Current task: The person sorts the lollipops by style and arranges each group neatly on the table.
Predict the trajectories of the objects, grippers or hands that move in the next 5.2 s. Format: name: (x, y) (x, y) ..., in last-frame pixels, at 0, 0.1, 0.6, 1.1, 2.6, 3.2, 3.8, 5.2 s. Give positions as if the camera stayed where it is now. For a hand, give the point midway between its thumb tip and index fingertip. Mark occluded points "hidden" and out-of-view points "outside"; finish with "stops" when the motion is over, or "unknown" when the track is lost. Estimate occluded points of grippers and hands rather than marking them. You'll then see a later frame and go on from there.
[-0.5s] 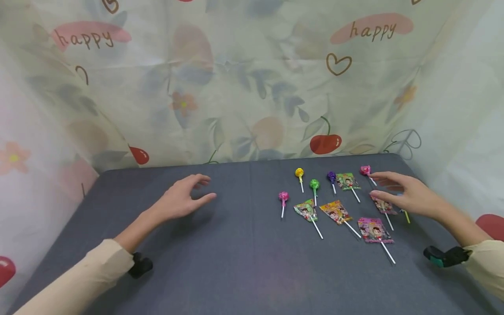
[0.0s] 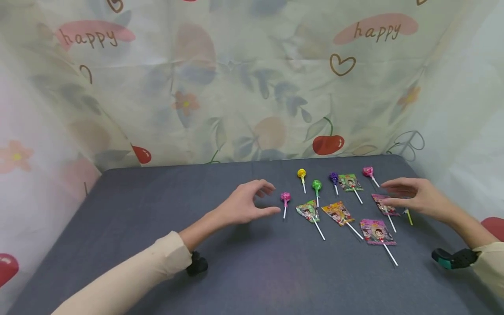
left hand: (275, 199) (282, 201) (301, 204) (307, 202) (313, 210) (314, 208) (317, 209) (311, 206)

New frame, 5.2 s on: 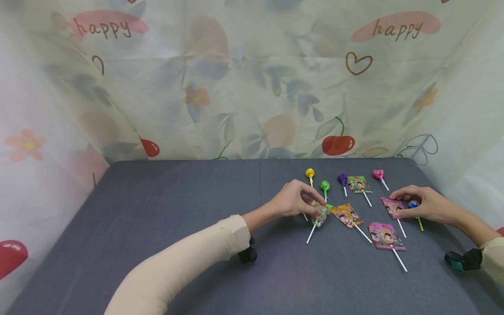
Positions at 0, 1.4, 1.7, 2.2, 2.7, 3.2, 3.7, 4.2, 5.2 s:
flat lollipop in green packet: (320, 216) (256, 199) (240, 193) (202, 191) (185, 196) (179, 199) stops
flat lollipop in pink packet: (395, 209) (395, 209) (395, 209) (395, 209) (395, 209) (395, 209) (395, 209) (397, 209) (400, 197)
left hand: (319, 207) (256, 191) (239, 186) (203, 183) (187, 188) (182, 190) stops
right hand: (388, 204) (388, 204) (389, 204) (388, 205) (388, 204) (388, 204) (388, 205) (389, 204) (390, 189)

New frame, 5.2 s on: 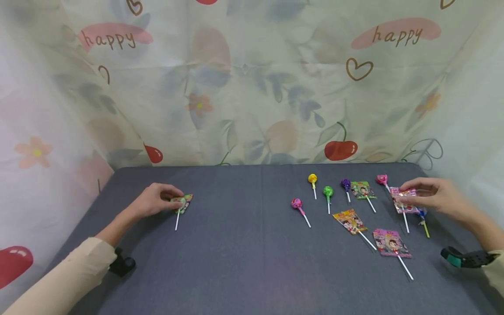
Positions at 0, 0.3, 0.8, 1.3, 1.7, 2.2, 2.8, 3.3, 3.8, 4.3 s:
flat lollipop in pink packet: (404, 202) (391, 193) (345, 194) (290, 199) (257, 203) (235, 201) (211, 203) (201, 205) stops
right hand: (394, 194) (385, 185) (342, 186) (288, 191) (257, 195) (236, 193) (212, 195) (204, 196) stops

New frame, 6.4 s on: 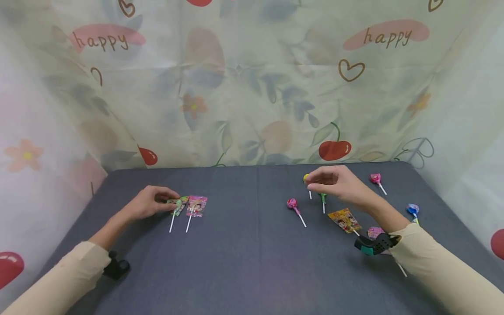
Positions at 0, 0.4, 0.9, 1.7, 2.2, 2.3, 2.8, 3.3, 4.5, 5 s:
flat lollipop in orange packet: (346, 221) (346, 221) (346, 221) (346, 222) (346, 222) (347, 222) (343, 221) (340, 215) (318, 209) (293, 204)
right hand: (307, 185) (332, 194) (344, 211) (341, 216) (340, 217) (341, 217) (340, 215) (339, 209) (320, 203) (291, 196)

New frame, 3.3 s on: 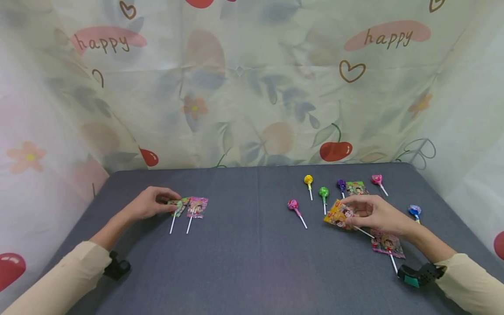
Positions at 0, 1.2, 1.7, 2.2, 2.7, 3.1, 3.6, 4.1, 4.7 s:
flat lollipop in orange packet: (341, 216) (319, 211) (294, 205) (267, 206) (248, 206) (233, 206) (219, 209) stops
right hand: (340, 210) (321, 204) (292, 197) (267, 198) (247, 196) (233, 198) (219, 200) stops

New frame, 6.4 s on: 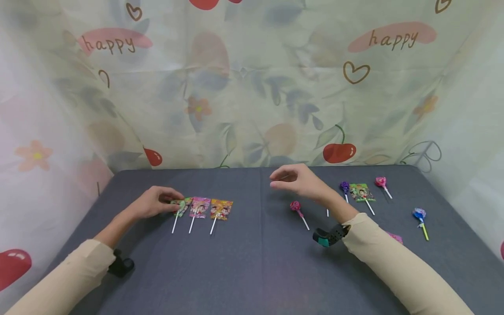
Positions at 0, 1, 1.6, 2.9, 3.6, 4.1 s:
flat lollipop in pink packet: (395, 239) (395, 239) (395, 239) (388, 245) (386, 241) (368, 222)
right hand: (271, 183) (336, 195) (368, 212) (382, 238) (379, 231) (362, 211)

